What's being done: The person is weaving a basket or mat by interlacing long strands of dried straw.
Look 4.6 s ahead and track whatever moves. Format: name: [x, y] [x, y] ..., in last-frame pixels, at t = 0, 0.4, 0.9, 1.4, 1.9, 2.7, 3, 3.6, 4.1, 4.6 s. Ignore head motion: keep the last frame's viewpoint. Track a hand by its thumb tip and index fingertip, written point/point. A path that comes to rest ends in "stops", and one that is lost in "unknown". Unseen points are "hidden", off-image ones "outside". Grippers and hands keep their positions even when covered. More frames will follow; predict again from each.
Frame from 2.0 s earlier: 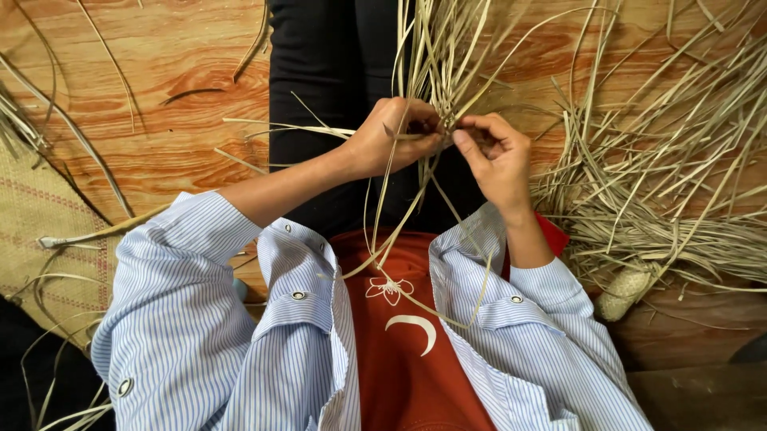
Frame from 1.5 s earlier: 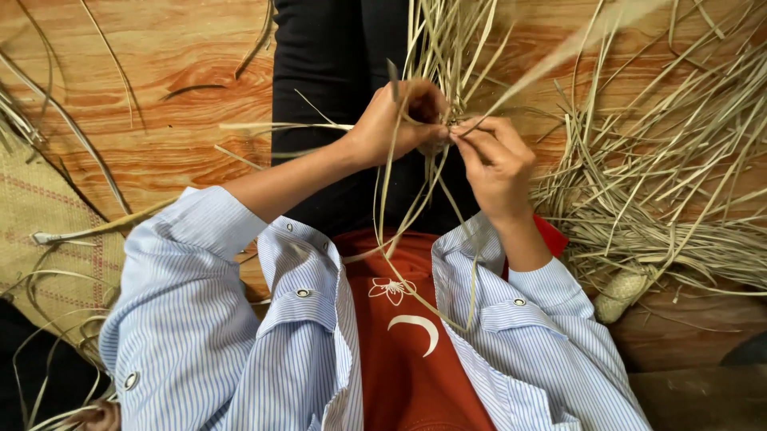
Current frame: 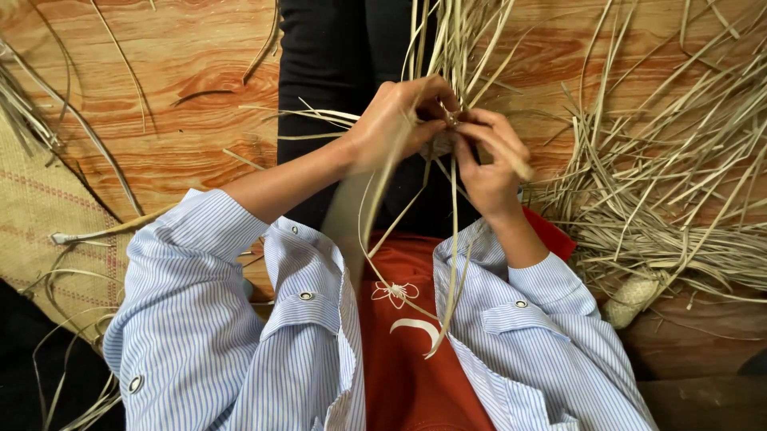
left hand: [438, 129]/[450, 111] [438, 126]/[440, 107] [442, 141]/[446, 125] [440, 141]/[445, 144] [439, 143]/[437, 145] [438, 142]/[429, 152] [439, 156]/[433, 155] [436, 148]/[437, 143] [435, 160]/[444, 157] [436, 154]/[440, 154]
right hand: [450, 134]/[453, 128] [441, 152]/[441, 142] [453, 135]/[477, 98] [446, 137]/[449, 135] [450, 139]/[447, 142] [439, 160]/[440, 151] [453, 141]/[450, 143] [455, 155]/[458, 156] [447, 139]/[448, 139] [453, 153]/[455, 149]

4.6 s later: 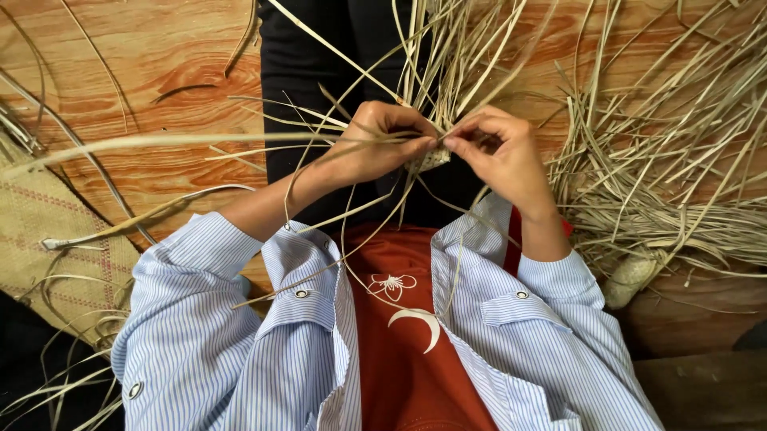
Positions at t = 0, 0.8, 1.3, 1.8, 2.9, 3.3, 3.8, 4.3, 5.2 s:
left hand: [431, 145]/[436, 145] [420, 166]/[430, 158] [424, 164]/[435, 155] [423, 133]/[422, 134] [423, 130]/[425, 132] [422, 146]/[428, 118] [417, 142]/[420, 100] [420, 134]/[412, 101] [414, 127]/[414, 128]
right hand: [449, 143]/[451, 138] [441, 140]/[440, 130] [443, 144]/[443, 140] [443, 114]/[459, 114] [448, 107]/[455, 111] [439, 142]/[435, 127] [438, 134]/[441, 121] [430, 137]/[434, 123] [427, 115]/[433, 113]

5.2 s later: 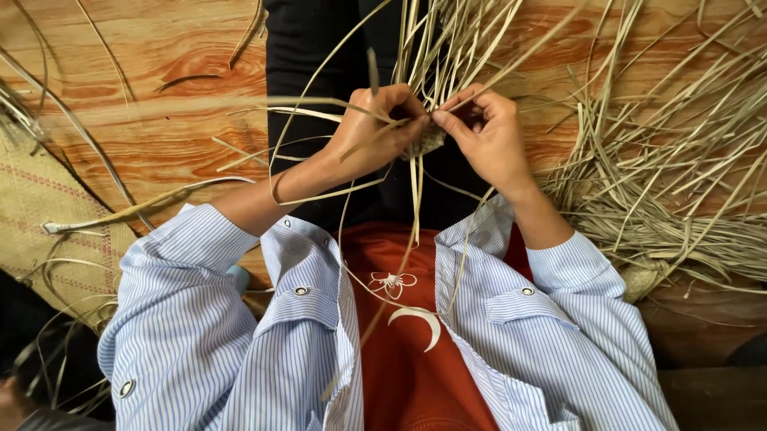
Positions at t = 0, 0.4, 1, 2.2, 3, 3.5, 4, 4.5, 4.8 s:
left hand: [424, 122]/[424, 123] [422, 121]/[422, 124] [427, 129]/[425, 141] [425, 152]/[427, 142] [419, 138]/[424, 113] [415, 136]/[426, 101] [417, 128]/[422, 89] [428, 119]/[425, 85] [431, 110]/[427, 84]
right hand: [436, 111]/[443, 109] [431, 108]/[445, 108] [433, 120]/[466, 62] [446, 134]/[448, 123] [442, 130]/[439, 109] [447, 131]/[444, 111] [439, 120]/[444, 119] [435, 117]/[440, 112] [437, 138]/[437, 129]

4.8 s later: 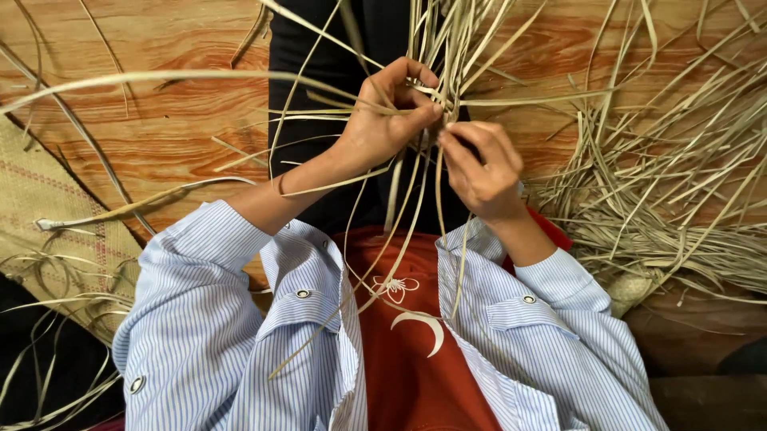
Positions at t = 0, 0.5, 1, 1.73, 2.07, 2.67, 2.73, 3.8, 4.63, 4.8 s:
left hand: [437, 114]/[435, 87] [441, 123]/[429, 94] [485, 114]/[475, 80] [488, 47]/[458, 45] outside [446, 81]/[450, 71] [449, 79]/[451, 71] outside [412, 37]/[409, 24] [408, 39]/[403, 42]
right hand: [441, 142]/[441, 132] [437, 177]/[434, 167] [461, 142]/[478, 102] [448, 129]/[447, 115] [447, 106]/[445, 111] [441, 104]/[429, 108] [440, 103]/[428, 110] [471, 89]/[437, 94] [460, 87]/[428, 93] [465, 85]/[433, 88]

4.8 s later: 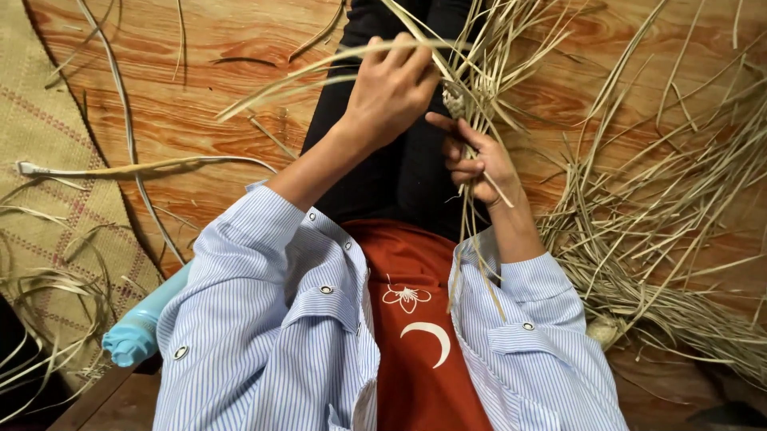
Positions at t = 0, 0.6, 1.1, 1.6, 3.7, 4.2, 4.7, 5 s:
left hand: [428, 70]/[423, 71] [445, 124]/[431, 119] [457, 93]/[454, 97] [455, 109]/[450, 112] [121, 19]/outside [496, 108]/[489, 84] [483, 140]/[484, 132] [464, 134]/[472, 129]
right hand: [462, 122]/[434, 118] [472, 120]/[441, 118] [466, 136]/[433, 133] [457, 144]/[452, 186] [453, 158]/[490, 120] [438, 150]/[488, 110] [433, 148]/[477, 112] [418, 154]/[468, 118]

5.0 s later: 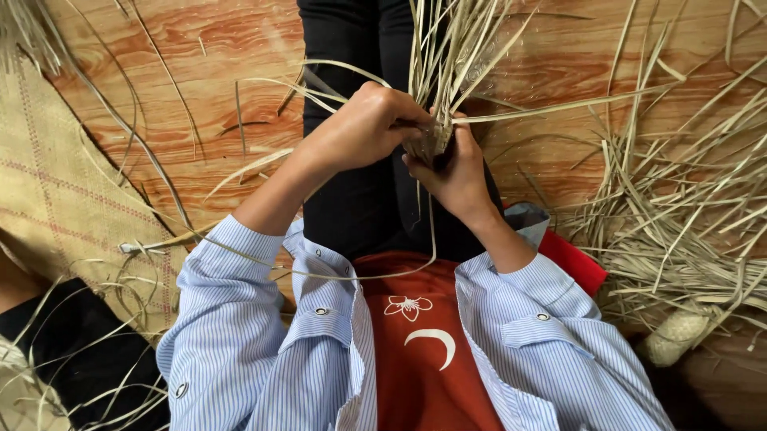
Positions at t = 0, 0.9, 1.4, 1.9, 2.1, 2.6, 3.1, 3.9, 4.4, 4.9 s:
left hand: [420, 137]/[427, 131] [413, 154]/[426, 146] [416, 160]/[436, 145] [411, 159]/[431, 150] [400, 163]/[419, 156] [405, 161]/[411, 153] [395, 157]/[411, 153] [407, 147]/[394, 149] [418, 148]/[414, 139] [414, 141]/[411, 131]
right hand: [400, 164]/[438, 116] [573, 236]/[588, 200] [563, 196]/[569, 154] [443, 143]/[438, 127] [437, 153]/[431, 129] [435, 156]/[434, 154] [431, 149]/[432, 149] [434, 144]/[440, 146] [439, 143]/[437, 143] [431, 156]/[430, 151]

